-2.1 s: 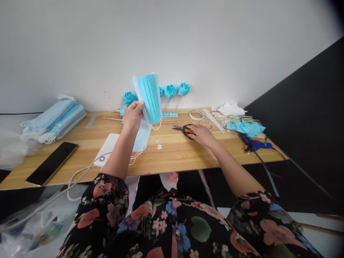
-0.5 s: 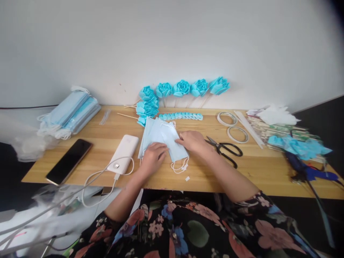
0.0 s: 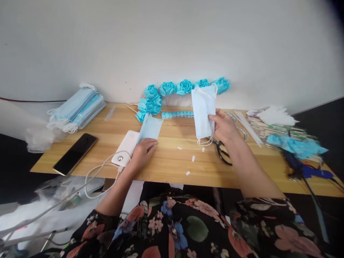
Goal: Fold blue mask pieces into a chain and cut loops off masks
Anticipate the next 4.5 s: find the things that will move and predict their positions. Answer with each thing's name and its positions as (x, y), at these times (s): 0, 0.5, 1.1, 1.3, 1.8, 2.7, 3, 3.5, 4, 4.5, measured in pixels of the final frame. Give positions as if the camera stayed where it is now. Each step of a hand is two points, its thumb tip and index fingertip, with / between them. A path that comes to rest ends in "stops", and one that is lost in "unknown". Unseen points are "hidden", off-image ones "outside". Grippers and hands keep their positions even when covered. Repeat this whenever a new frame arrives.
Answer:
light blue face mask: (204, 112) (241, 107) (272, 116) (262, 118) (221, 120) (226, 112) (227, 115) (213, 121) (205, 133) (198, 130)
light blue face mask: (203, 113) (231, 106) (255, 114) (245, 118) (210, 122) (193, 118) (190, 125) stops
left hand: (155, 146)/(159, 145) (169, 158)/(170, 146) (209, 163)/(212, 148) (204, 161)/(208, 154) (201, 124)/(195, 123) (181, 115)/(176, 122) (178, 114)/(174, 114) (196, 137)/(191, 132) (196, 137)/(191, 131) (194, 129)/(188, 128)
right hand: (207, 116)/(210, 112) (227, 108)/(226, 102) (248, 116)/(243, 109) (238, 121)/(235, 114) (210, 121)/(207, 114) (222, 113)/(218, 118) (219, 114)/(215, 114) (210, 119)/(209, 116) (208, 120)/(206, 121) (212, 116)/(204, 120)

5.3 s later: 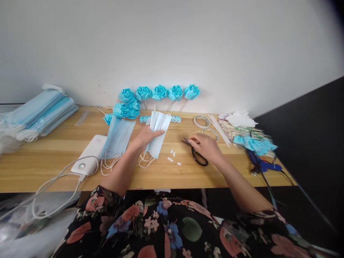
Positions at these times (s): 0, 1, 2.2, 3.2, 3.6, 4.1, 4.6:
black scissors: (197, 151) (190, 134) (179, 138) stops
right hand: (189, 141)/(188, 141) (187, 136)/(182, 129) (170, 143)/(166, 136) (172, 143)/(166, 139) (172, 142)/(166, 139) stops

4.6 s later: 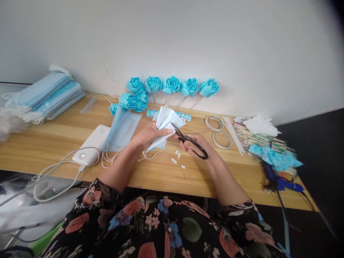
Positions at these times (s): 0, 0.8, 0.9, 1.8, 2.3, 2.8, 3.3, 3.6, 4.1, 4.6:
black scissors: (189, 142) (198, 141) (206, 147) (210, 148) stops
light blue face mask: (167, 125) (161, 124) (160, 124) (164, 128) (167, 132) (168, 134) (168, 134) (168, 135) (169, 138) (172, 138)
left hand: (174, 132)/(169, 132) (169, 122)/(165, 125) (168, 121)/(166, 123) (169, 120)/(166, 118) (171, 122)/(168, 119) (171, 124)/(169, 122) (172, 124)/(169, 122) (171, 123)/(168, 122) (173, 126)/(169, 125) (154, 111)/(151, 109)
right hand: (182, 143)/(172, 138) (193, 145)/(191, 131) (203, 148)/(201, 136) (170, 129)/(173, 135) (173, 129)/(176, 138) (174, 129)/(176, 138) (174, 128)/(175, 134) stops

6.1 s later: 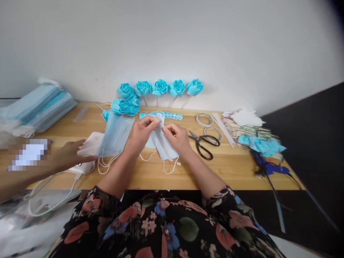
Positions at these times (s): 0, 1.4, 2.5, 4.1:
light blue face mask: (164, 138) (171, 134) (171, 137) (184, 118)
left hand: (161, 120)/(158, 126) (142, 94)/(140, 102) (87, 104)/(88, 103) (178, 120)/(177, 112)
right hand: (166, 130)/(168, 134) (175, 123)/(173, 126) (172, 125)/(171, 127) unknown

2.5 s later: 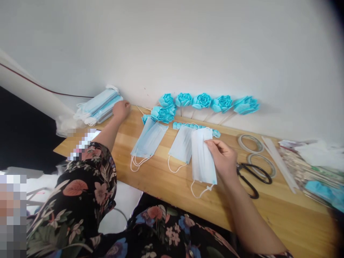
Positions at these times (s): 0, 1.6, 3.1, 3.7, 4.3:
light blue face mask: (204, 156) (226, 141) (198, 140) (204, 155) (202, 154)
left hand: (129, 106)/(130, 105) (219, 141)/(217, 130) (203, 135)/(198, 135) (212, 151)/(206, 151) (210, 150)/(202, 152)

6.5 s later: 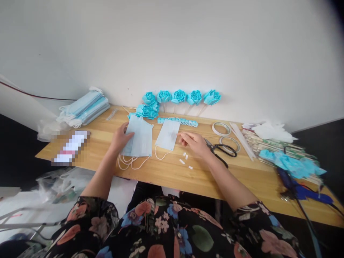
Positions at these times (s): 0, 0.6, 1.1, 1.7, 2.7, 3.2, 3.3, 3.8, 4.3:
blue face mask: (133, 140) (160, 146) (188, 116) (164, 131) (173, 125) (167, 129) (165, 130) (164, 134) (174, 125)
light blue face mask: (140, 137) (148, 130) (155, 118) (160, 125) (163, 131) (163, 132) (159, 135) (159, 136) (161, 133)
left hand: (135, 133)/(131, 123) (143, 128)/(141, 121) (152, 118)/(151, 115) (156, 124)/(155, 121) (159, 125)/(163, 127) (159, 126)/(164, 129) (161, 128)/(165, 131) (164, 130)/(167, 133) (158, 123)/(163, 126)
right hand: (181, 134)/(176, 136) (156, 133)/(156, 129) (190, 108)/(188, 113) (176, 114)/(180, 105) (185, 115)/(185, 115) unknown

